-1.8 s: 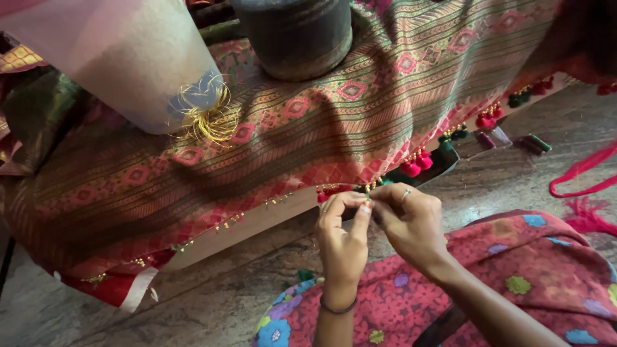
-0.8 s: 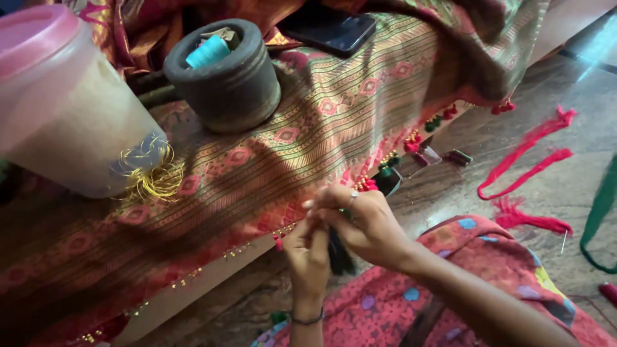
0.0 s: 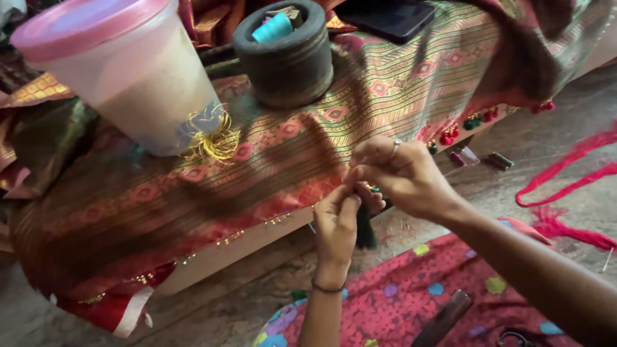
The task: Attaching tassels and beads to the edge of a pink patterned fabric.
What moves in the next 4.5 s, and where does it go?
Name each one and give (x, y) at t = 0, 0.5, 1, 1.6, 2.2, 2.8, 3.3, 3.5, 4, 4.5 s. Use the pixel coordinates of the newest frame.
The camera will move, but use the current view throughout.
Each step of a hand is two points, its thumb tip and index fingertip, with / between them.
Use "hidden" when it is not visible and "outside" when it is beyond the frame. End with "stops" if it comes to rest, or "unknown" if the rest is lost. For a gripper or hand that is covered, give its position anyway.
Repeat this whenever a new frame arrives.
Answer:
green thread bundle: (364, 224) (361, 198) (361, 164) (362, 221) (366, 205) (380, 217) (389, 217) (391, 225) (361, 217) (371, 208)
left hand: (355, 193)/(365, 175) (357, 199)/(373, 200) (359, 204)/(361, 184) (357, 211)/(348, 216) (346, 213)/(348, 205) (367, 202)/(365, 204) (362, 199)/(377, 197) (361, 205)/(372, 203) (359, 215)/(369, 215) (357, 204)/(369, 200)
right hand: (359, 171)/(353, 165) (365, 102)/(365, 101) (379, 81)/(380, 79) (384, 286)/(378, 270) (371, 209)/(362, 214) (378, 211)/(370, 217) (406, 228)/(399, 251) (421, 252)/(414, 264) (385, 213)/(381, 205) (376, 218)/(366, 220)

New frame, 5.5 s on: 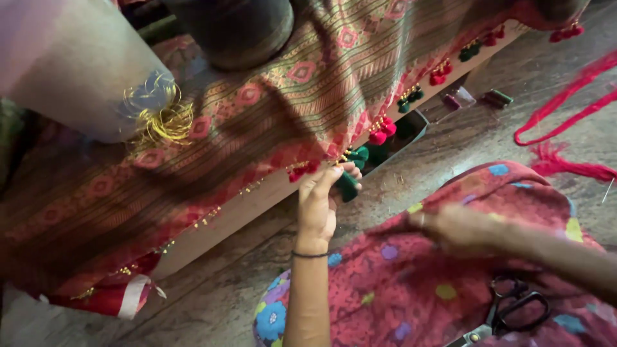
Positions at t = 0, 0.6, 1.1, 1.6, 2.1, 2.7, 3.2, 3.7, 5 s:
green thread bundle: (346, 187) (341, 187) (346, 186) (345, 189) (349, 183) (357, 202) hidden hidden (338, 178)
black comb: (390, 228) (368, 180) (408, 189) (399, 195) (422, 287) stops
left hand: (336, 169)/(351, 168) (331, 170)/(346, 169) (334, 172)/(350, 172) (336, 171)/(350, 168) (351, 188)/(358, 191) (349, 184)/(357, 174) (355, 179)/(363, 181) (344, 180)/(347, 180) (333, 173)/(338, 171)
right hand: (427, 240)/(411, 230) (407, 174)/(378, 175) (416, 192)/(402, 183) (396, 195)/(372, 192) (354, 172)/(347, 170) (361, 192)/(350, 193) (302, 137)/(291, 124) (202, 123)/(201, 118) unknown

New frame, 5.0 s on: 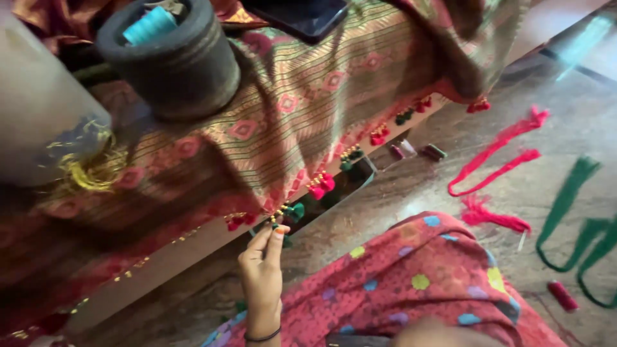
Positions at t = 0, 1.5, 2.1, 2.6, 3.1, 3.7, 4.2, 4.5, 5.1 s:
green thread bundle: (284, 237) (290, 250) (286, 251) (282, 251) (279, 248) (276, 246) (276, 244) (277, 243) (288, 255)
gold thread strand: hidden (290, 235) (287, 238) (285, 241) (283, 242) (281, 243) (266, 242) (280, 238) (254, 230)
left hand: (278, 232)/(285, 229) (284, 237)/(295, 233) (285, 240)/(283, 239) (280, 244)/(289, 242) (274, 248)/(270, 246) (275, 248)/(279, 244) (274, 247)/(271, 240) (274, 244)/(277, 242) (279, 241)/(279, 247)

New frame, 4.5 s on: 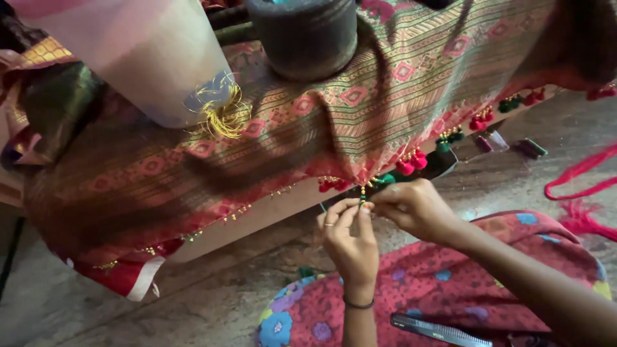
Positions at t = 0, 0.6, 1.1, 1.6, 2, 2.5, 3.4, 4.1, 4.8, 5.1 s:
green thread bundle: (365, 205) (375, 219) (373, 209) (371, 216) (371, 212) (371, 208) (378, 212) (373, 214) (384, 211) (378, 209)
gold thread strand: (367, 202) (344, 191) (364, 205) (371, 201) (366, 199) (369, 205) (377, 195) (371, 201) (372, 187) (372, 189)
left hand: (363, 206)/(365, 205) (369, 204)/(365, 210) (373, 208)/(361, 204) (363, 203)/(364, 198) (366, 206)/(363, 202) (364, 205)/(361, 204) (371, 203)/(368, 197) (364, 199)/(363, 199) (363, 181)/(368, 205) (352, 186)/(366, 198)
right hand: (377, 213)/(371, 203) (381, 203)/(382, 199) (376, 195)/(372, 194) (383, 209)/(384, 206) (378, 205)/(376, 191) (373, 208)/(372, 193) (390, 199)/(387, 193) (378, 207)/(378, 197) (389, 176)/(387, 178) (395, 184)/(392, 183)

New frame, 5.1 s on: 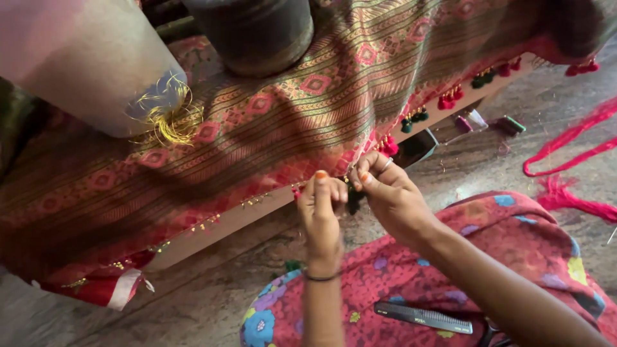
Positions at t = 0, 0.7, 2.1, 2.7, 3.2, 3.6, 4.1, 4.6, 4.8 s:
green thread bundle: (354, 200) hidden hidden (346, 196) (350, 207) (350, 201) (358, 214) (357, 210) (352, 222)
large black-handled scissors: (493, 336) outside (436, 253) (438, 241) (471, 214) (465, 207) (467, 211) (490, 212) (475, 210)
gold thread strand: (345, 179) (346, 170) (326, 194) hidden hidden hidden hidden hidden hidden
left hand: (324, 178)/(340, 189) (355, 166)/(340, 181) (318, 203)/(321, 205) (328, 196)/(329, 195) (344, 190)/(352, 192) (348, 205)/(359, 202) (350, 214)/(349, 199) (353, 194)/(363, 195) (350, 206)/(361, 205)
right hand: (367, 174)/(364, 172) outside/(492, 336) (459, 280)/(466, 283) (454, 268)/(459, 271) (485, 250)/(502, 234) (486, 240)/(485, 206) (504, 242)/(501, 209) (532, 247)/(545, 219) (518, 246)/(500, 199)

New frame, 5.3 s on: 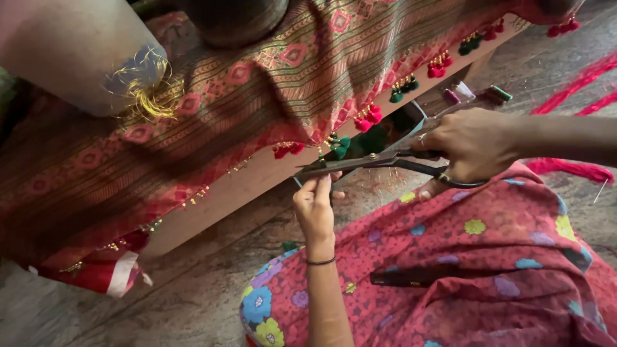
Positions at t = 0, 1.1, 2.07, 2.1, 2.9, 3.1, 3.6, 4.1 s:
green thread bundle: (325, 179) (328, 193) (376, 232) (376, 233) (378, 216) (378, 216) (382, 221) hidden
large black-handled scissors: (386, 160) (486, 244) hidden hidden hidden hidden hidden hidden
metal needle: hidden hidden (398, 251) (398, 252) (394, 228) hidden hidden hidden
left hand: (326, 174)/(335, 169) (320, 180)/(331, 178) (322, 182)/(321, 178) (322, 182)/(321, 179) (334, 161)/(333, 157) (334, 160)/(334, 157) (321, 155)/(324, 150) (320, 163)/(321, 164)
right hand: (423, 200)/(414, 154) (505, 273)/(507, 253) (412, 255)/(414, 257) (413, 257)/(416, 258) (401, 251)/(389, 239) (405, 247)/(386, 234) (385, 237)/(376, 228) (378, 231)/(369, 220)

